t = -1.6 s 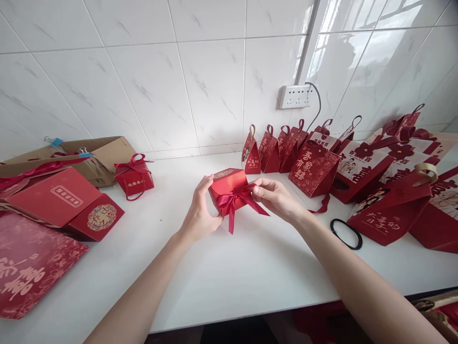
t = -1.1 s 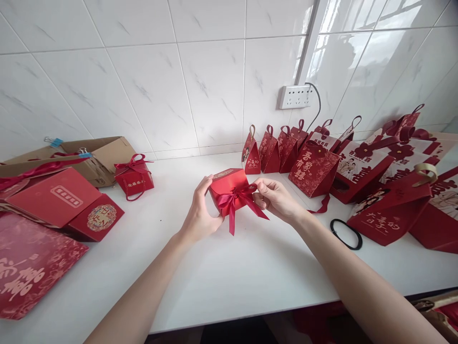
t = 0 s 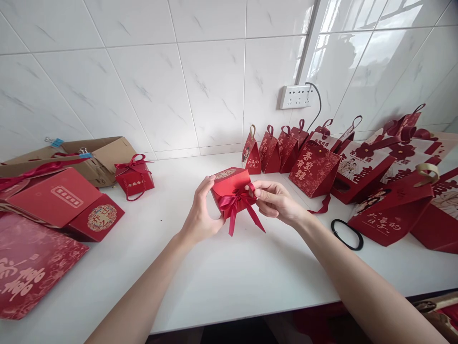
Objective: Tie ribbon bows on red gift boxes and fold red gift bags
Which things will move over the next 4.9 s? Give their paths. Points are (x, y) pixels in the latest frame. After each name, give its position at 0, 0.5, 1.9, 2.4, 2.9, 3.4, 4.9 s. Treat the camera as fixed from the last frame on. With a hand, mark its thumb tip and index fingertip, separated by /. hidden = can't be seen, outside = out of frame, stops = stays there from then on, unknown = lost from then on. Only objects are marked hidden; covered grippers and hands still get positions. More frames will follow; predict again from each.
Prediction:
red gift box with gold emblem and bow: (231, 190) (230, 189) (226, 185) (226, 186) (227, 186) (228, 189) (225, 200)
right hand: (253, 192)/(251, 194) (250, 194)/(259, 199) (252, 188)/(255, 203) (247, 189)/(256, 203) (249, 193)/(261, 206) (251, 186)/(250, 191) (245, 195)/(244, 181)

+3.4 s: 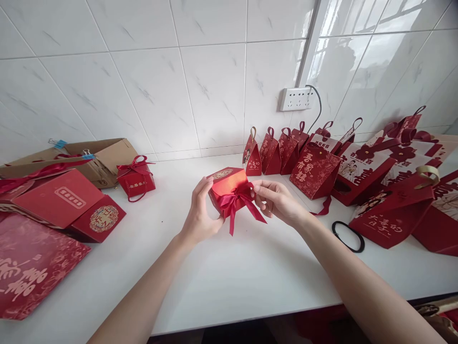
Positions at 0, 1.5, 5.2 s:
red gift box with gold emblem and bow: (229, 190) (226, 201) hidden
right hand: (252, 188)/(251, 193) (246, 196)/(245, 182) unknown

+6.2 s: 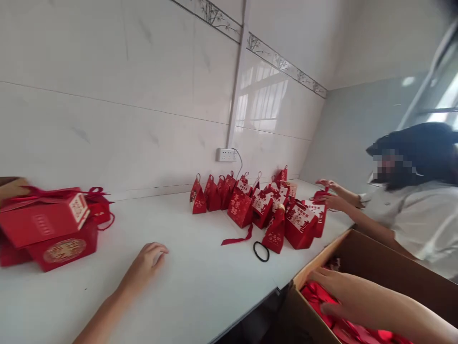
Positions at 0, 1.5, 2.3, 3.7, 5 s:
red gift box with white lettering and bow: (44, 216) (124, 208) (174, 230) (172, 242) (171, 242)
left hand: (162, 255)/(168, 256) (137, 225)/(87, 214) (161, 236)/(165, 227) (165, 238)/(158, 225) (174, 240)/(154, 228)
right hand: (310, 299)/(293, 284) (171, 234)/(165, 241) (171, 248)/(191, 220) (180, 239)/(182, 227) (186, 230)/(188, 237)

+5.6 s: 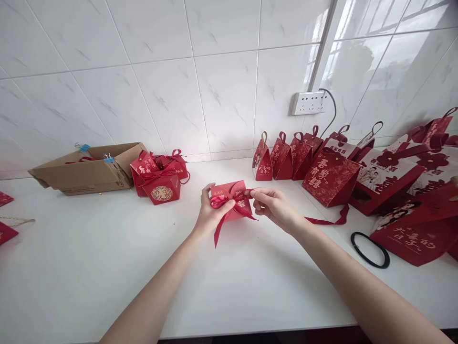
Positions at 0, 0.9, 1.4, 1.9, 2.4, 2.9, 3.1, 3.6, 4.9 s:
right hand: (250, 192)/(249, 201) (249, 202)/(246, 193) (256, 197)/(248, 193) (252, 200)/(248, 193) (252, 200)/(249, 192) (252, 204)/(244, 196) (252, 198)/(246, 193) (252, 196)/(252, 193) (252, 200)/(248, 197)

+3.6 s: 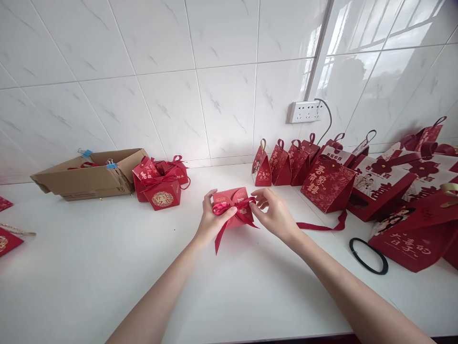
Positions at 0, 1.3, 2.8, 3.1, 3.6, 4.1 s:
right hand: (252, 202)/(251, 199) (252, 206)/(248, 203) (249, 207)/(248, 202) (248, 210)/(245, 205) (252, 208)/(253, 210) (249, 205)/(252, 211)

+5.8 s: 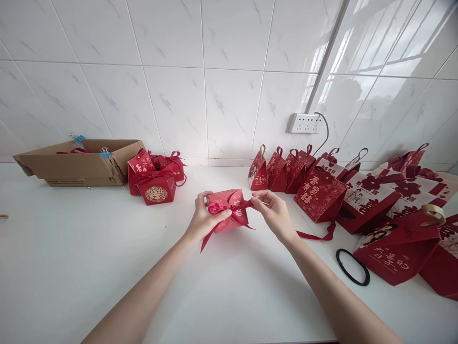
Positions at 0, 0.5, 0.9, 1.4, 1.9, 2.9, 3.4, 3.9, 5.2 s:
right hand: (251, 196)/(252, 198) (250, 197)/(251, 203) (246, 198)/(248, 210) (235, 219)/(247, 232) (237, 226)/(246, 232) (214, 242)/(215, 253) (212, 246)/(213, 257) (212, 244)/(216, 261) (226, 241)/(235, 241)

